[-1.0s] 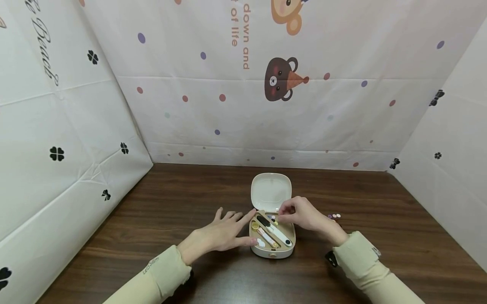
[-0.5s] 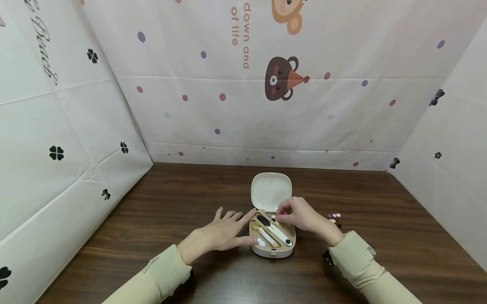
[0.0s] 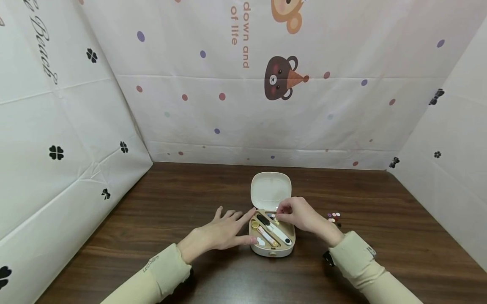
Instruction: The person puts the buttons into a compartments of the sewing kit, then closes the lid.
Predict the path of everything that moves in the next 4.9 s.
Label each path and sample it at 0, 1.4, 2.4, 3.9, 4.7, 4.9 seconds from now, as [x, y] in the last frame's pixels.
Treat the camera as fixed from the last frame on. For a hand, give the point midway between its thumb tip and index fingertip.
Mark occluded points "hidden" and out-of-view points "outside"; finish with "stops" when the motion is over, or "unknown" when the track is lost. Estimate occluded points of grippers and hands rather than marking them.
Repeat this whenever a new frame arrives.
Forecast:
pink button: hidden hidden hidden [305, 216] [286, 214] [283, 214]
right hand: [280, 220] [325, 217] [334, 222] [309, 217] [289, 216] [286, 216]

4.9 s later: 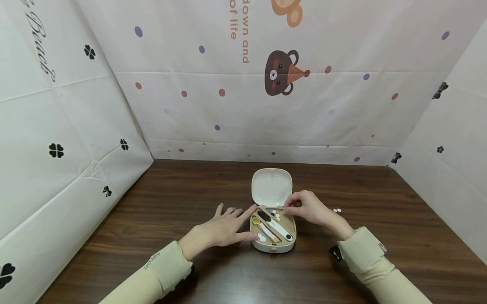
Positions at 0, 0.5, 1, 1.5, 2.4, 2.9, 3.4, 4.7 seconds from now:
right hand: [287, 213] [282, 213] [281, 213] [284, 216] [300, 212] [325, 209] [333, 213] [332, 213]

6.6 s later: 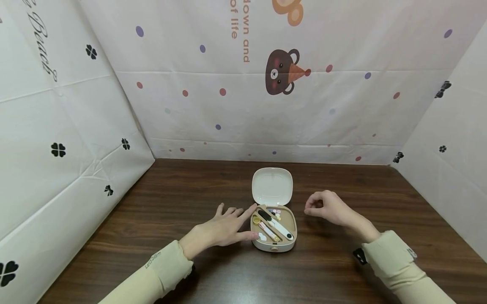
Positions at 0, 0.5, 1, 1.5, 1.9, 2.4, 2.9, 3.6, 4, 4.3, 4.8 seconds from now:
purple button: [306, 212] [294, 215] [285, 218] [282, 218] stops
right hand: [309, 214] [297, 218] [288, 223] [285, 223] [284, 222] [288, 219] [313, 208] [338, 219] stops

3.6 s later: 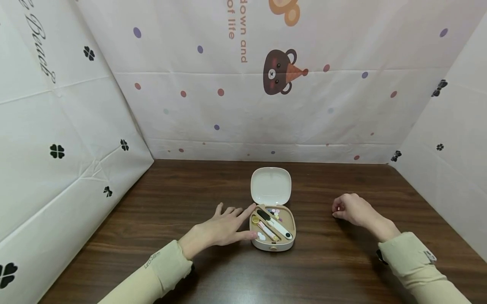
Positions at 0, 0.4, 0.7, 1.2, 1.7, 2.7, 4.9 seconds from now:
yellow button: [334, 215] [333, 214] [334, 214] [334, 214] [326, 213] [306, 210] [280, 216]
right hand: [337, 217] [336, 218] [337, 218] [338, 217] [331, 215] [310, 212] [285, 212]

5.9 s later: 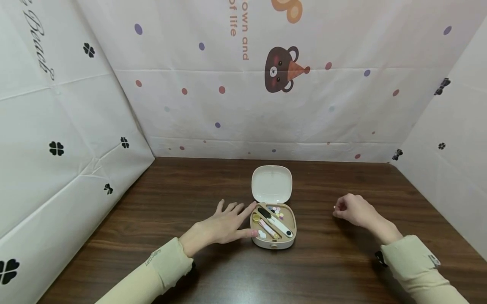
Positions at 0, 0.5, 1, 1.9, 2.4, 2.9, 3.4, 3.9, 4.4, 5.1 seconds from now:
black button: hidden [339, 217] [340, 217] [317, 213] [301, 211] [289, 210] [282, 210] stops
right hand: [339, 216] [344, 220] [345, 219] [321, 214] [305, 213] [293, 213] [286, 213] [285, 212] [294, 208] [333, 207]

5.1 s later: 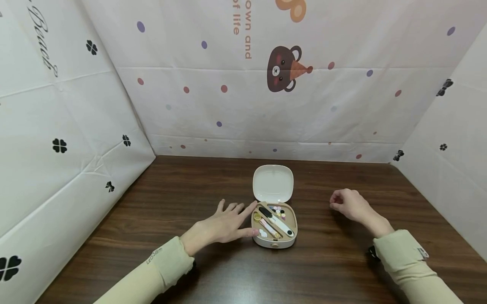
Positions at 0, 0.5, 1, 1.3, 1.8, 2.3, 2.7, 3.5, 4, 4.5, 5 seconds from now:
light pink button: [336, 207] [336, 207] [335, 206] [336, 206] [326, 207] [306, 205] [291, 207] [283, 206] stops
right hand: [334, 207] [339, 209] [339, 209] [340, 210] [330, 209] [311, 208] [294, 210] [286, 209] [287, 209] [288, 209] [302, 201]

